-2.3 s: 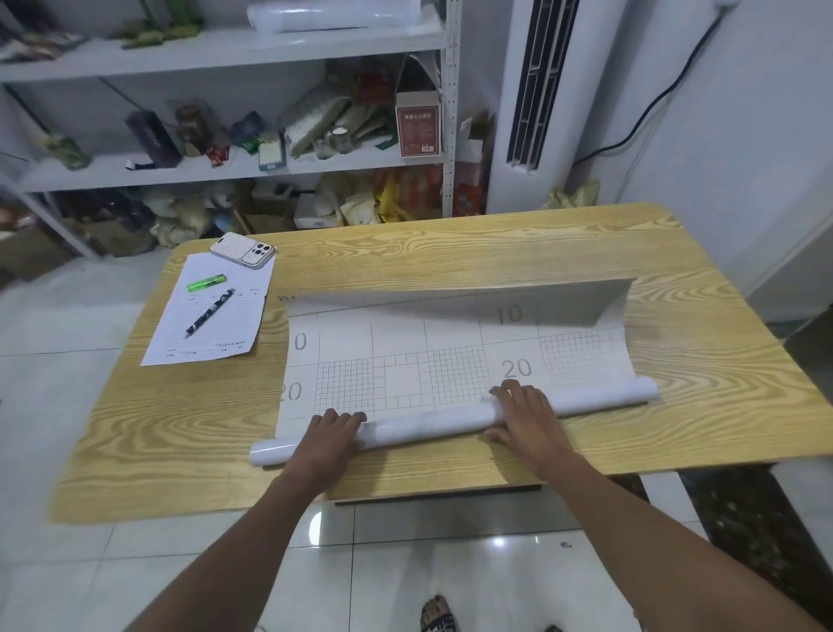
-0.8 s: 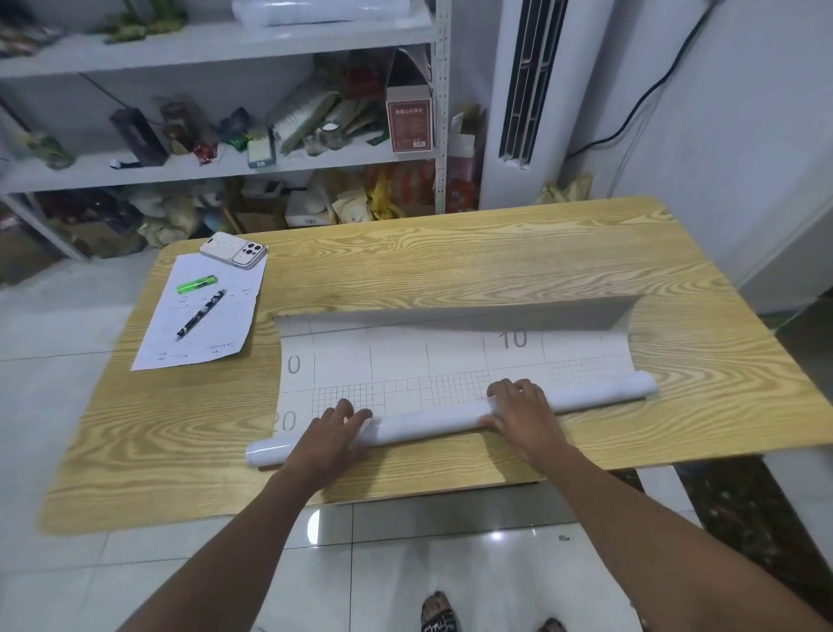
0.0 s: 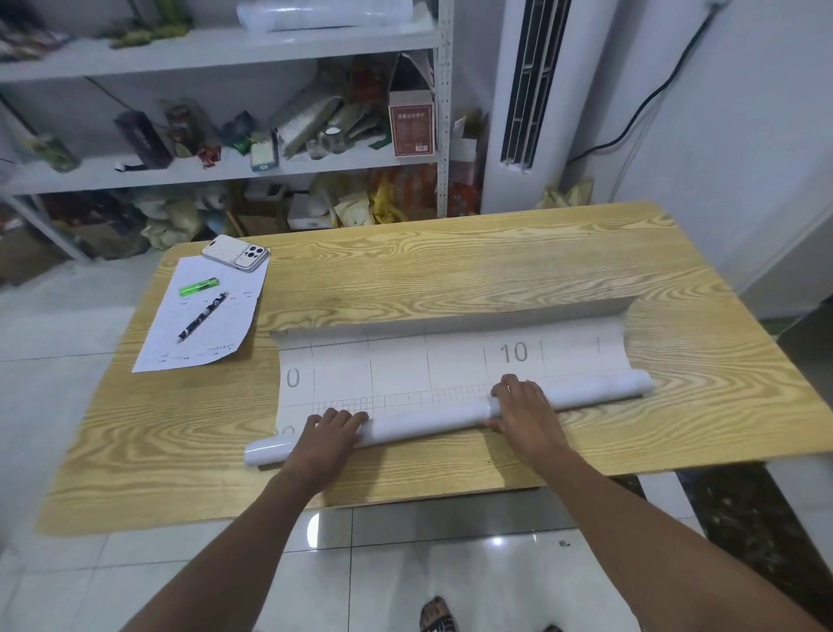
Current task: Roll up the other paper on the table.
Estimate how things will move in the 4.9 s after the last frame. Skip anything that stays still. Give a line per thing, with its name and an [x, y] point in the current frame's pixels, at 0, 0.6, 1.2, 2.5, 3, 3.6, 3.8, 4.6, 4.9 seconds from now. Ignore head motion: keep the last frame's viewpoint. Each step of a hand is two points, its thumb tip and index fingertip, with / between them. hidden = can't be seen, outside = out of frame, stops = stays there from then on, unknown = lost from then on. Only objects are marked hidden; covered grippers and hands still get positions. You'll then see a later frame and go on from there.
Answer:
white marble-patterned paper roll with grid backing: [450, 413] [453, 413] [451, 410] [447, 390] [445, 374] [441, 370] [441, 375] [442, 370] [440, 362]
left hand: [347, 436]/[365, 410] [366, 436]/[365, 409] [362, 466]/[356, 429] [362, 427]/[357, 392] [355, 387]/[354, 379] [361, 393]/[351, 368] [354, 397]/[344, 383] [352, 413]/[343, 384] [347, 398]/[349, 368]
right hand: [489, 430]/[500, 404] [491, 421]/[498, 398] [496, 423]/[497, 401] [485, 398]/[489, 373] [476, 394]/[482, 365] [475, 365]/[477, 359] [477, 369]/[480, 367] [466, 381]/[472, 361] [458, 358]/[466, 348]

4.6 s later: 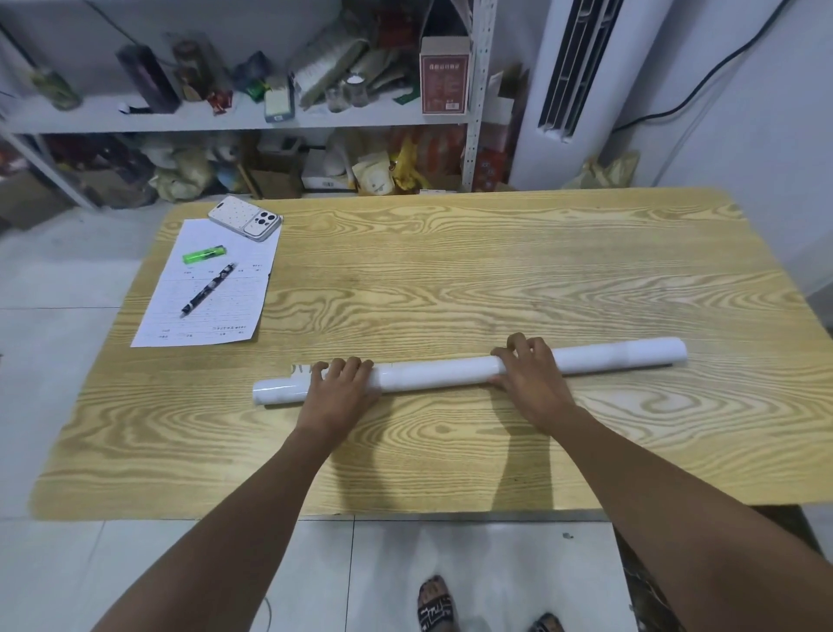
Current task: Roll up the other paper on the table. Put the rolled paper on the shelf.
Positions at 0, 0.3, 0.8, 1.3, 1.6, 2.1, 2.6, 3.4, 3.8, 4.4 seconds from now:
white marble-patterned paper roll with grid backing: [469, 371] [468, 363] [467, 353] [480, 273] [494, 152] outside hidden outside outside outside
left hand: [367, 411]/[359, 379] [363, 394]/[366, 361] [366, 378]/[366, 352] [347, 298]/[344, 267] [271, 224]/[275, 149] outside unknown
right hand: [494, 385]/[503, 363] [489, 361]/[497, 348] [480, 360]/[494, 340] [500, 291]/[521, 266] [532, 166]/[563, 140] outside unknown

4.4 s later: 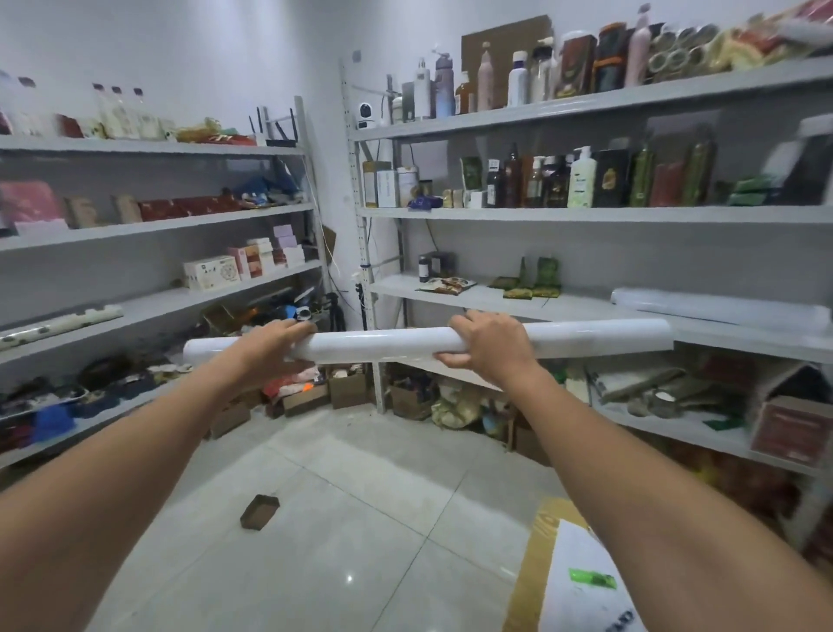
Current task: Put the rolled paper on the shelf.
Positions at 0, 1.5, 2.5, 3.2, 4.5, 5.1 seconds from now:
white marble-patterned paper roll with grid backing: [424, 343] [480, 260] [578, 258] [680, 277] [713, 314] [717, 309]
left hand: [304, 368]/[317, 332] [426, 263]/[431, 250] [535, 256]/[538, 247] [624, 276]/[626, 267] [661, 313]/[667, 301] [665, 307]/[664, 296]
right hand: [435, 354]/[461, 333] [484, 265]/[501, 257] [583, 264]/[599, 258] [684, 280]/[700, 273] [718, 319]/[730, 321] [719, 319]/[720, 305]

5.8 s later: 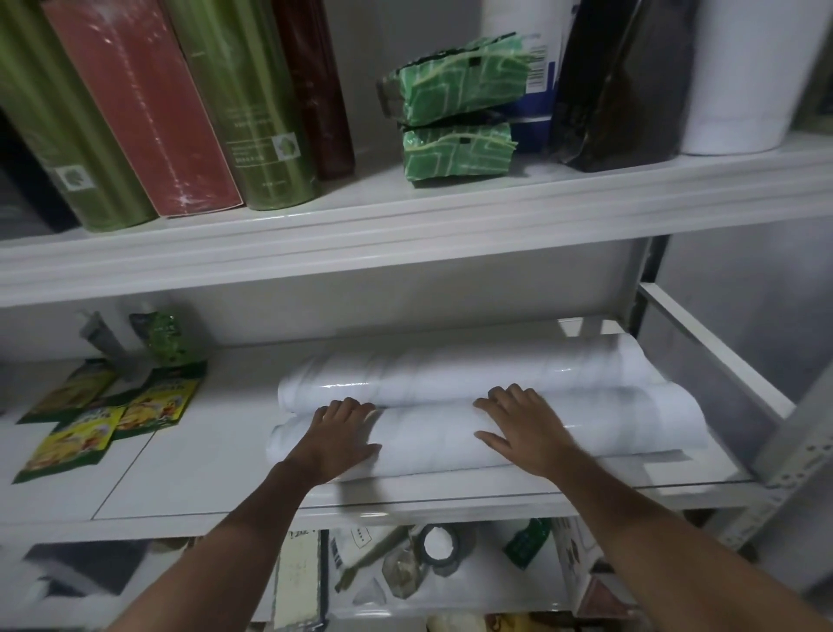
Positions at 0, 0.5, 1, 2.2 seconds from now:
left hand: [379, 447]/[374, 407] [373, 459]/[371, 411] [369, 486]/[373, 407] [388, 430]/[376, 401]
right hand: [478, 429]/[483, 407] [473, 434]/[483, 397] [478, 462]/[471, 395] [464, 427]/[474, 395]

